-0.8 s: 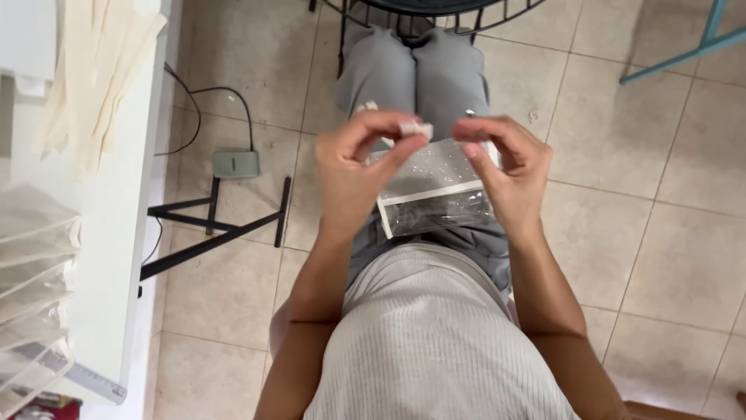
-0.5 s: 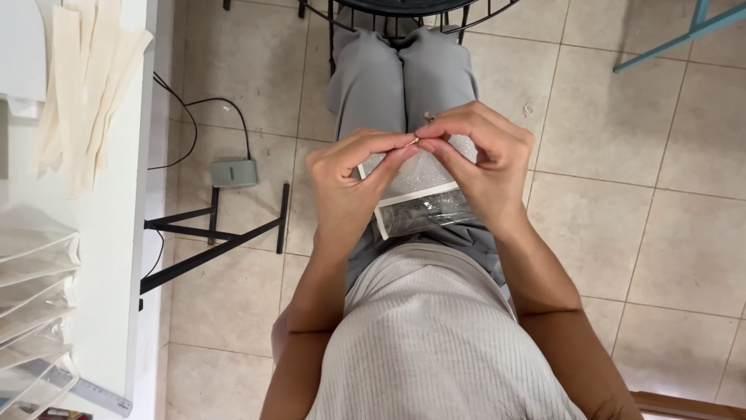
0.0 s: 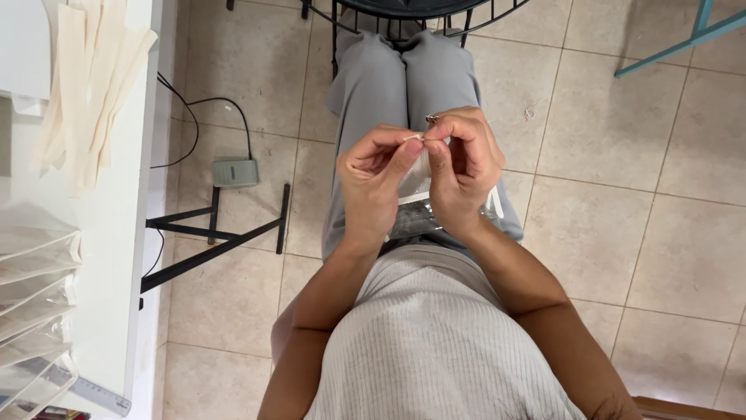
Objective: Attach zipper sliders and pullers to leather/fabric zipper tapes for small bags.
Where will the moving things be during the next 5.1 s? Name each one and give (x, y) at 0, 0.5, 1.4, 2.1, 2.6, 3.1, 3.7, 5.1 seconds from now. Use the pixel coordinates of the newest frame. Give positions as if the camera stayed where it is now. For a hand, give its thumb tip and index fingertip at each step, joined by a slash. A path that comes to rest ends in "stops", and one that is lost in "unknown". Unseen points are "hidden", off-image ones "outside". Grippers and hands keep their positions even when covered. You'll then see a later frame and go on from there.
small metal zipper slider: (431, 119) (442, 100) (433, 137) (431, 143) (433, 145) (432, 142) (429, 148) (429, 153)
right hand: (424, 134)/(433, 133) (450, 113)/(447, 110) (444, 134)/(446, 126) (446, 138)/(448, 136) (445, 141)/(471, 110) (431, 144)/(446, 104) (437, 146)/(441, 138) (439, 159)/(445, 152)

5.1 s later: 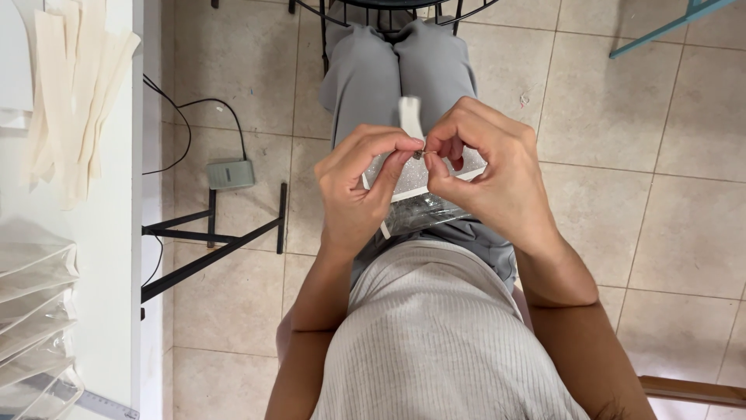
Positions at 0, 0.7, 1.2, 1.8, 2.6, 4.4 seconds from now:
cream zipper tape: (411, 126) (421, 148) (418, 134) (422, 134) (429, 186) (448, 304)
left hand: (410, 146)/(412, 142) (410, 145)/(412, 136) (411, 150)/(413, 144) (418, 150)/(416, 143) (426, 255)/(421, 250) unknown
right hand: (431, 159)/(436, 151) (426, 153)/(431, 145) (425, 153)/(430, 150) (430, 153)/(437, 146) (434, 255)/(430, 241) (437, 350)/(449, 338)

